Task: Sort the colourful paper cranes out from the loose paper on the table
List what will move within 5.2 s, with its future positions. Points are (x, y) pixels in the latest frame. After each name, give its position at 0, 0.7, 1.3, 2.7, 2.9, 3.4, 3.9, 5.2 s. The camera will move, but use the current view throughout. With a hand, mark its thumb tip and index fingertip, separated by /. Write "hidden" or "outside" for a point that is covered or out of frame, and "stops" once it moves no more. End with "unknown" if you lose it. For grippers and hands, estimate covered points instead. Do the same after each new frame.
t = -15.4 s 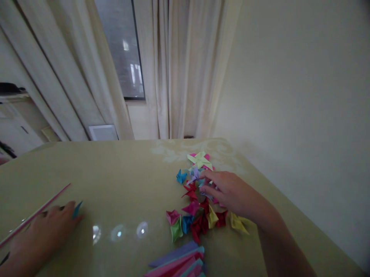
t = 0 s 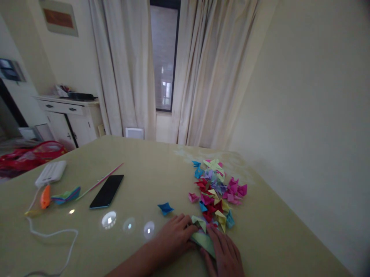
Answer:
dark blue origami piece: (166, 209) (166, 209) (157, 193) (212, 219) stops
stack of folded paper triangles: (202, 237) (221, 217) (214, 221) (211, 188) (202, 181) (179, 176) hidden hidden
large magenta paper pinwheel: hidden hidden hidden (168, 160) (142, 188) stops
pile of colourful origami: (214, 194) (216, 188) hidden (184, 172) (183, 180) (184, 186) (187, 184) (170, 170)
left hand: (193, 246)/(198, 230) (203, 216)/(210, 207) (179, 201)/(176, 186) (167, 171)/(165, 167) (168, 194)/(169, 183) (200, 220)/(207, 204) unknown
right hand: (205, 248)/(206, 228) (237, 217)/(236, 205) unknown

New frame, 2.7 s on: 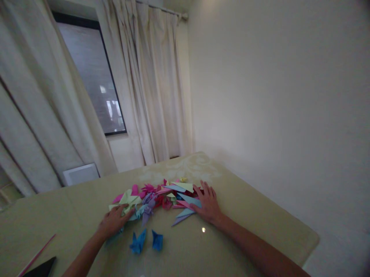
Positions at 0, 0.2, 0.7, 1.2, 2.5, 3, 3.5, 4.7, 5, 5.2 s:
stack of folded paper triangles: (186, 202) (176, 198) (147, 208) hidden hidden hidden hidden hidden hidden hidden
large magenta paper pinwheel: (128, 195) (90, 260) stops
pile of colourful origami: (153, 199) (154, 210) (156, 218) (160, 212) (137, 205) (140, 218) (138, 205) (136, 207) (138, 210) (130, 217)
left hand: (132, 208)/(129, 204) (137, 241)/(137, 224) (182, 249)/(185, 224) unknown
right hand: (191, 204)/(194, 186) (174, 201)/(176, 183) (158, 207)/(157, 197) (192, 211)/(189, 192) unknown

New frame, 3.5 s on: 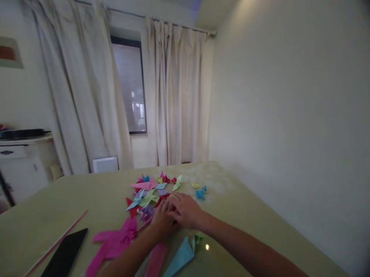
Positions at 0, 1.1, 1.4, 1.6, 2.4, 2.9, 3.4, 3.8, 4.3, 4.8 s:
small green origami piece: hidden hidden hidden (199, 215) (199, 215) (196, 212) (200, 210) (204, 209) (202, 209) (202, 212)
pile of colourful origami: (153, 200) (150, 203) (150, 206) (143, 211) (154, 213) (156, 210) stops
left hand: (179, 224)/(182, 209) (157, 254)/(166, 234) (160, 242)/(167, 228) (157, 241)/(164, 226) (145, 227)/(136, 217) (148, 215)/(143, 206) (185, 250)/(191, 247) (178, 247)/(186, 244) (176, 240)/(179, 243) (167, 242)/(182, 227)
right hand: (169, 215)/(167, 199) (157, 188)/(161, 184) (140, 179)/(143, 175) (128, 195)/(129, 192) (199, 208)/(200, 197) (195, 220)/(194, 210) (202, 212)/(202, 213) (206, 209)/(205, 208) (205, 207)/(203, 207) (205, 209)/(202, 207)

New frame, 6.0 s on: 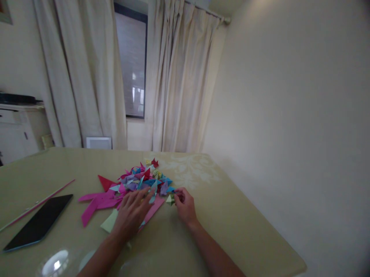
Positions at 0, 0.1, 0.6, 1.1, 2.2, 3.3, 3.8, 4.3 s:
small green origami piece: (171, 199) (166, 207) (167, 211) (172, 217) (194, 204) hidden hidden hidden
small light blue origami piece: (171, 190) (171, 190) (174, 190) (196, 188) (208, 190) (210, 195) (210, 195) hidden
left hand: (149, 202)/(155, 190) (158, 210)/(167, 200) (156, 215)/(161, 215) (173, 224)/(169, 221) (149, 198)/(154, 199) (151, 202)/(159, 196) stops
right hand: (173, 194)/(174, 193) (166, 199)/(166, 198) (173, 194)/(172, 186) (194, 188)/(193, 186) (210, 187)/(210, 188) (183, 195)/(186, 193) (187, 195)/(187, 195) (194, 195)/(200, 187)

